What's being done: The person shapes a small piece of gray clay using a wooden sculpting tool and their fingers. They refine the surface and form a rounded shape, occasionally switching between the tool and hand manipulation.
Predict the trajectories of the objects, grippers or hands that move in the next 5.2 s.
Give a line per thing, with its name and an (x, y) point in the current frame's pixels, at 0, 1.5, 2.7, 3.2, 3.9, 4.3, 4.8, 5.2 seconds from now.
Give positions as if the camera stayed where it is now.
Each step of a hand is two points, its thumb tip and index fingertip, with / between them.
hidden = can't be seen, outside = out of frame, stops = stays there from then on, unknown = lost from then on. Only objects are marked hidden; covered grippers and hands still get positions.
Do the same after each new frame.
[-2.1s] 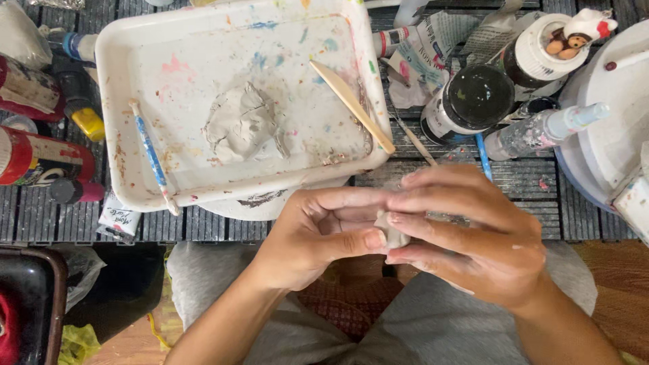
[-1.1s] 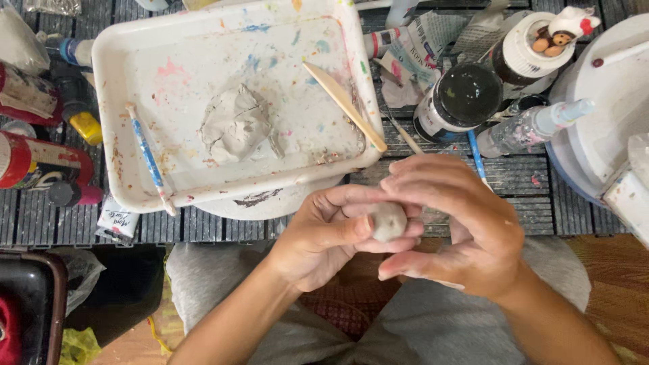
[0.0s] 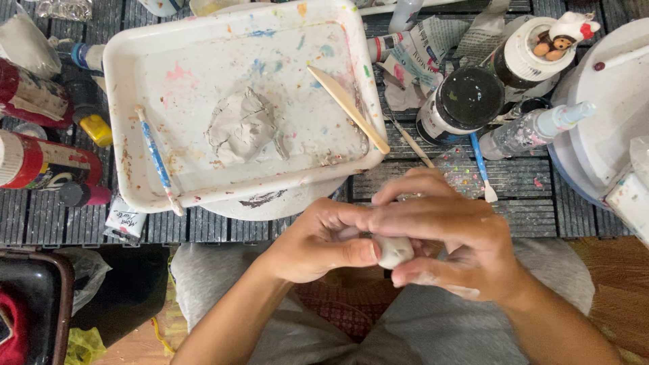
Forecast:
small gray clay ball: (393, 250) (392, 229) (396, 229) (388, 217) (382, 232) (378, 234) (394, 220) (398, 230)
left hand: (377, 254)/(400, 236) (376, 232)/(400, 210) (380, 236)/(397, 212) (373, 220)/(396, 195) (368, 242)/(390, 207) (367, 241)/(389, 206) (381, 238)/(377, 170) (392, 251)/(388, 218)
right hand: (399, 290)/(383, 227) (398, 249)/(390, 221) (404, 249)/(390, 222) (399, 242)/(384, 201) (377, 260)/(399, 221) (376, 262)/(389, 237) (381, 254)/(409, 222) (390, 255)/(417, 250)

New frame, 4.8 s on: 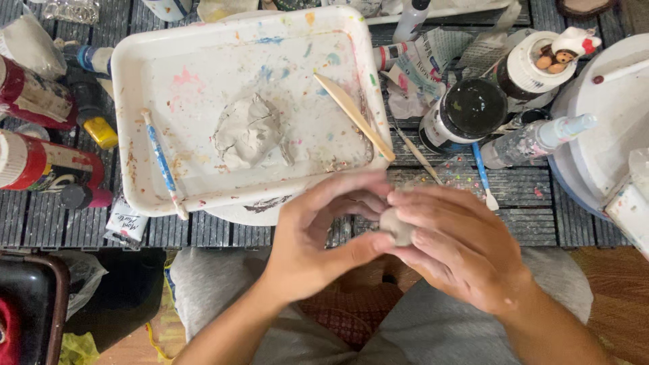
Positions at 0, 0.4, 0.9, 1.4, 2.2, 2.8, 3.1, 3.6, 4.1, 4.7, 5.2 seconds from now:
small gray clay ball: (396, 227) (400, 237) (403, 228) (413, 246) (406, 250) (325, 194) (345, 202) (355, 211) (379, 234) (388, 240) (391, 247)
wooden sculpting knife: (354, 117) (354, 117) (354, 117) (354, 117) (354, 117) (354, 117) (354, 117) (409, 130) (517, 206) (496, 233) (489, 217)
left hand: (384, 245)/(381, 177) (394, 258)/(391, 225) (387, 246)/(380, 213) (391, 271)/(393, 247) (378, 278)/(383, 226) (323, 200)/(331, 170) (324, 183)/(364, 181) (337, 217)/(367, 186) (361, 246)/(394, 208) (374, 250)/(403, 215) (381, 265)/(405, 221)
right hand: (382, 261)/(412, 230) (392, 263)/(420, 258) (388, 248)/(418, 242) (409, 278)/(437, 222) (399, 277)/(430, 220) (408, 172)/(411, 147) (382, 164)/(379, 129) (414, 130)/(424, 108) (524, 192)/(505, 196) (459, 248)/(453, 229) (470, 235)/(456, 229)

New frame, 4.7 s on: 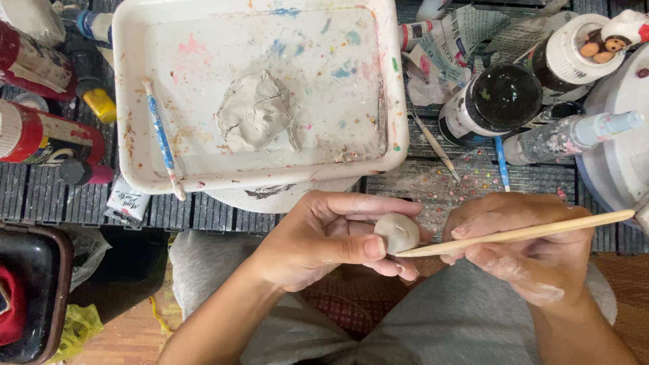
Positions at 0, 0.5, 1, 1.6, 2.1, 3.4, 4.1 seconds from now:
small gray clay ball: (396, 233) (400, 241) (404, 245) (397, 244) (399, 241) (396, 242) (389, 252)
wooden sculpting knife: (515, 234) (506, 216) (515, 219) (458, 205) (535, 238) (499, 313) (468, 320)
left hand: (382, 244)/(414, 208) (388, 260)/(416, 215) (388, 258)/(420, 212) (382, 259)/(404, 222) (385, 256)/(409, 214) (383, 259)/(402, 214) (374, 266)/(401, 226)
right hand: (472, 246)/(466, 226) (483, 233)/(468, 225) (503, 235)/(481, 228) (465, 210)/(441, 212) (487, 242)/(485, 223) (465, 302)/(475, 280) (440, 291)/(439, 289)

